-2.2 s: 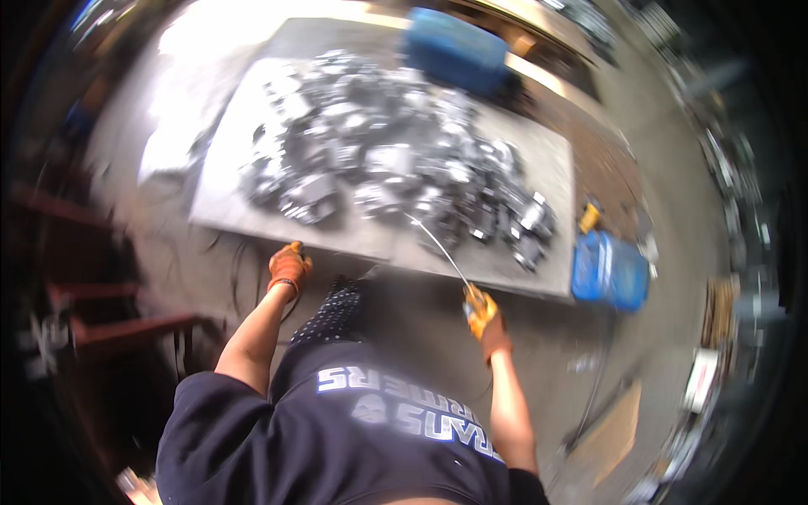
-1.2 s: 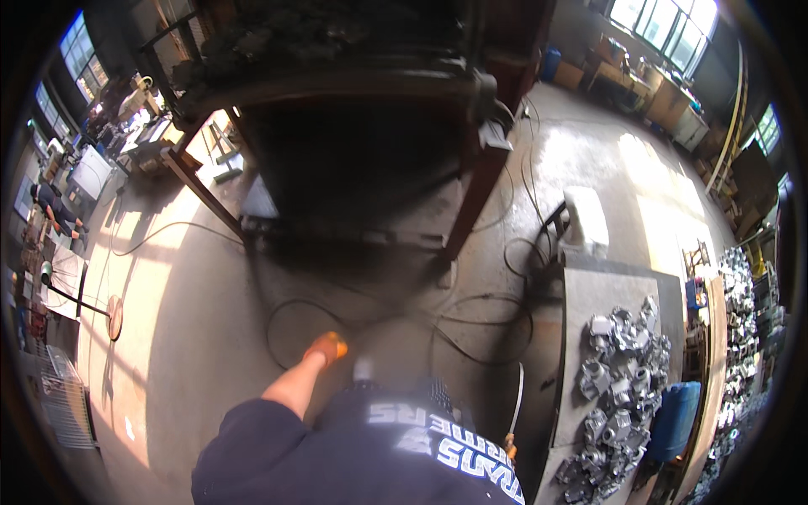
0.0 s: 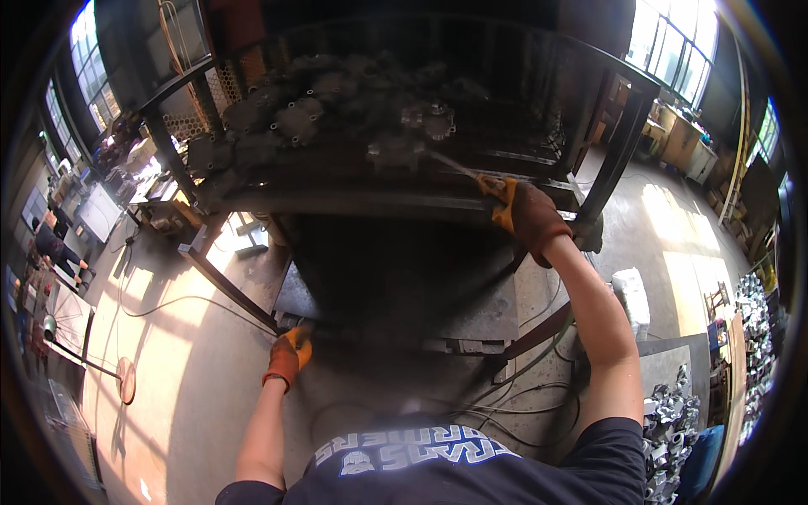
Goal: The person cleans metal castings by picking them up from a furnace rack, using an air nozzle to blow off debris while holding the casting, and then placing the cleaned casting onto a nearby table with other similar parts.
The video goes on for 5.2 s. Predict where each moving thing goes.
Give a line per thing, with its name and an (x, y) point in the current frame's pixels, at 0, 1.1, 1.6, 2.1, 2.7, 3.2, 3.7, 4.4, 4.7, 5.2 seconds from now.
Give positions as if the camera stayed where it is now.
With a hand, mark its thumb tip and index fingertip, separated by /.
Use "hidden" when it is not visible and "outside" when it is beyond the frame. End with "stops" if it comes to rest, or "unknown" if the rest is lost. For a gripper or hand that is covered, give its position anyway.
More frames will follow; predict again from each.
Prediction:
air blow gun with long nozzle: (482, 181) (481, 156) (498, 183) (503, 234) (521, 251) (511, 280) (510, 238) (538, 470) outside outside
pair of aluminium castings: (412, 138) (412, 138) (427, 137) (436, 144) (457, 137) (451, 84) (452, 96) (495, 205) (526, 295) (513, 457)
left hand: (304, 340)/(305, 330) (367, 154)/(404, 123) (412, 168)/(435, 131) (423, 160)/(448, 138) (451, 139)/(467, 126) (442, 81)/(437, 72) (444, 104)/(450, 98) (503, 199)/(546, 214) (540, 283)/(576, 285) (545, 374)/(567, 400)
right hand: (499, 209)/(508, 190) (479, 190)/(489, 174) (497, 205)/(509, 195) (493, 254)/(504, 248) (500, 276)/(518, 266) (488, 300)/(506, 294) (485, 259)/(507, 254) (505, 488)/(543, 478) outside outside

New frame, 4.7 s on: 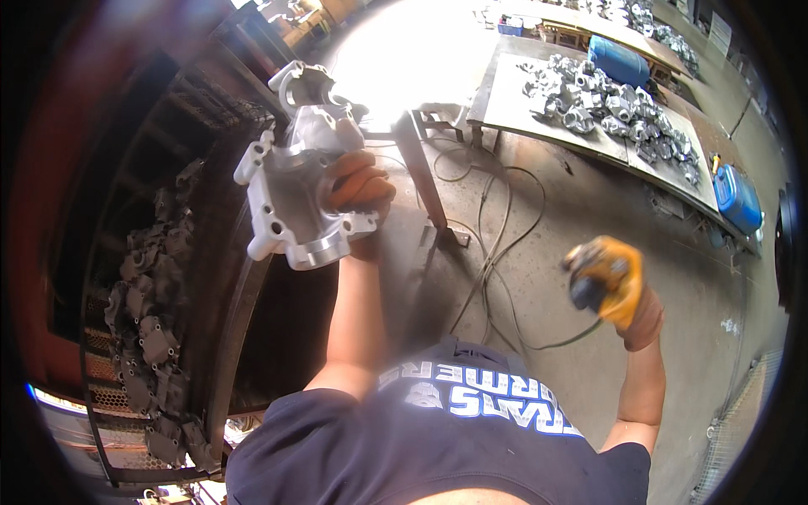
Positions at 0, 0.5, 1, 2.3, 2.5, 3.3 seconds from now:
air blow gun with long nozzle: (581, 263) (636, 271) (626, 254) (693, 264) (695, 305) (730, 274)
pair of aluminium castings: (307, 170) (383, 194) (447, 148) (577, 110) (595, 114) (617, 104)
left hand: (335, 164)/(345, 131) (407, 175)/(435, 154) (472, 149)/(498, 135) (601, 110)/(621, 101) (615, 116)/(637, 111) (631, 105)/(650, 105)
right hand: (569, 312)/(575, 261) (635, 286)/(639, 266) (627, 280)/(634, 271) (684, 283)/(690, 278) (689, 322)/(696, 315) (718, 283)/(720, 280)

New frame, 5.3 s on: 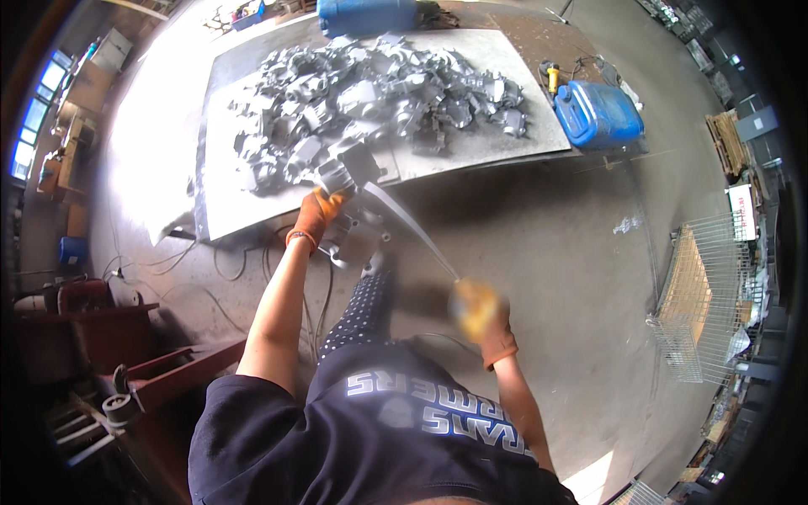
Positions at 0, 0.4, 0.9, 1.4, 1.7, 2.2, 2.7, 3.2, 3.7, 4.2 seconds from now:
air blow gun with long nozzle: (461, 285) (485, 247) (462, 120) (446, 111) (428, 163) (359, 287) (381, 182) (204, 474) (137, 485) (114, 445)
pair of aluminium castings: (350, 199) (362, 83) (358, 119) (358, 119) (358, 119) (358, 119) hidden hidden hidden hidden
left hand: (336, 194)/(337, 191) (355, 81)/(352, 81) (358, 110)/(359, 91) (335, 201)/(326, 189) (317, 302)/(310, 296) (313, 394)/(311, 390) (321, 435)/(319, 430) (324, 475)/(324, 472) outside outside
right hand: (464, 308)/(466, 288) (475, 266)/(483, 253) (453, 137)/(458, 129) (447, 127)/(459, 124) (430, 185)/(440, 173) (377, 288)/(381, 280) (393, 202)/(400, 188) (224, 475)/(205, 472) (143, 492)/(138, 475) (123, 443)/(112, 447)

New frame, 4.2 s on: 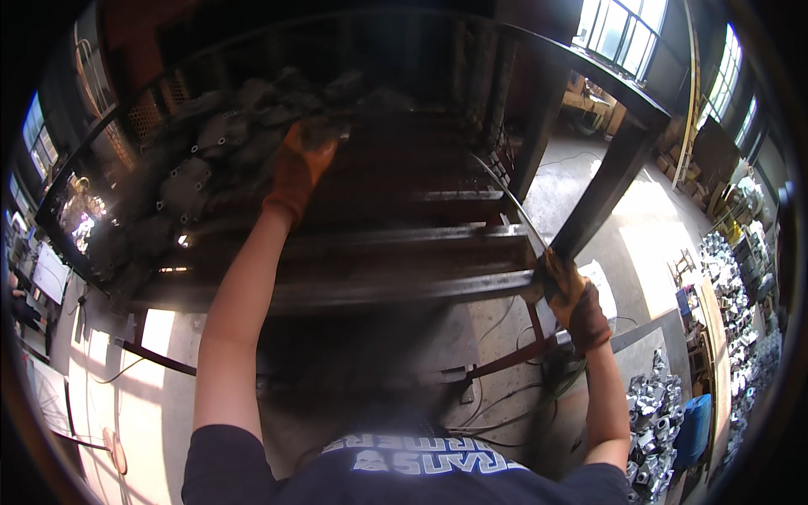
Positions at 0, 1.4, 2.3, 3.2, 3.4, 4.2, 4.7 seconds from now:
air blow gun with long nozzle: (550, 259) (550, 266) (522, 184) (534, 240) (512, 221) (475, 236) (474, 192)
pair of aluminium castings: (326, 130) (431, 112) (426, 151) stops
left hand: (334, 139)/(321, 118) (406, 124)/(401, 109) (255, 271)/(248, 252) (242, 269)/(237, 255) stops
right hand: (552, 289)/(552, 254) (544, 281)/(541, 261) (510, 236)/(520, 224) (533, 240)/(542, 228) (508, 239)/(523, 225) (465, 263)/(478, 235) (465, 228)/(474, 200)

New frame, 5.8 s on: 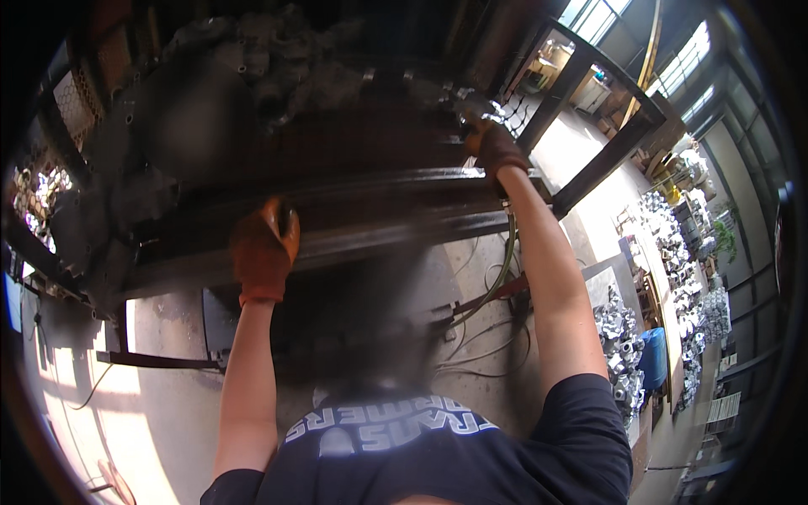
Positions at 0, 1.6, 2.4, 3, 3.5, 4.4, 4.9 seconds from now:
air blow gun with long nozzle: (475, 129) (540, 168) (506, 110) (535, 201) (528, 235) (546, 249) (559, 267)
pair of aluminium castings: hidden hidden (329, 78) (321, 84) (327, 82) (349, 39) (416, 62)
left hand: (290, 216)/(279, 200) (254, 195)/(232, 185) (304, 139)/(296, 114) (323, 103)/(325, 80) (329, 94)/(334, 79) (350, 23)/(335, 16) (421, 34)/(411, 21)
right hand: (474, 141)/(478, 129) (528, 175)/(524, 175) (510, 138)/(507, 114) (534, 234)/(531, 208) (526, 264)/(523, 251) (536, 272)/(536, 263) (553, 290)/(549, 277)

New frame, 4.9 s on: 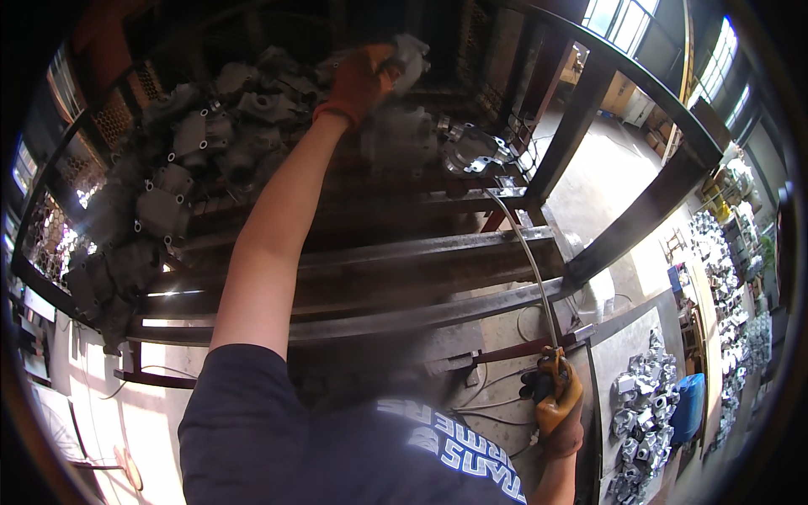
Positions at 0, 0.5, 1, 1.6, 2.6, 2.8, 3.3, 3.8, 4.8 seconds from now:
air blow gun with long nozzle: (555, 353) (555, 344) (506, 248) (467, 304) (472, 282) (457, 289) (474, 303) (424, 321) (362, 246)
pair of aluminium castings: (399, 101) (360, 171) (357, 172) (352, 181) stops
left hand: (398, 68)/(388, 53) (327, 140)/(322, 129) (329, 132)/(310, 124) (235, 300)/(227, 287) (249, 301)/(244, 298) (251, 298)/(245, 295) (247, 298)/(244, 296) (252, 298)/(249, 298) (252, 294)/(253, 297)
right hand: (542, 380)/(540, 364) (547, 375)/(549, 351) (501, 293)/(515, 273) (477, 339)/(491, 311) (461, 324)/(473, 287) (450, 326)/(460, 280) (458, 330)/(480, 318) (421, 353)/(437, 317) (365, 280)/(385, 261)

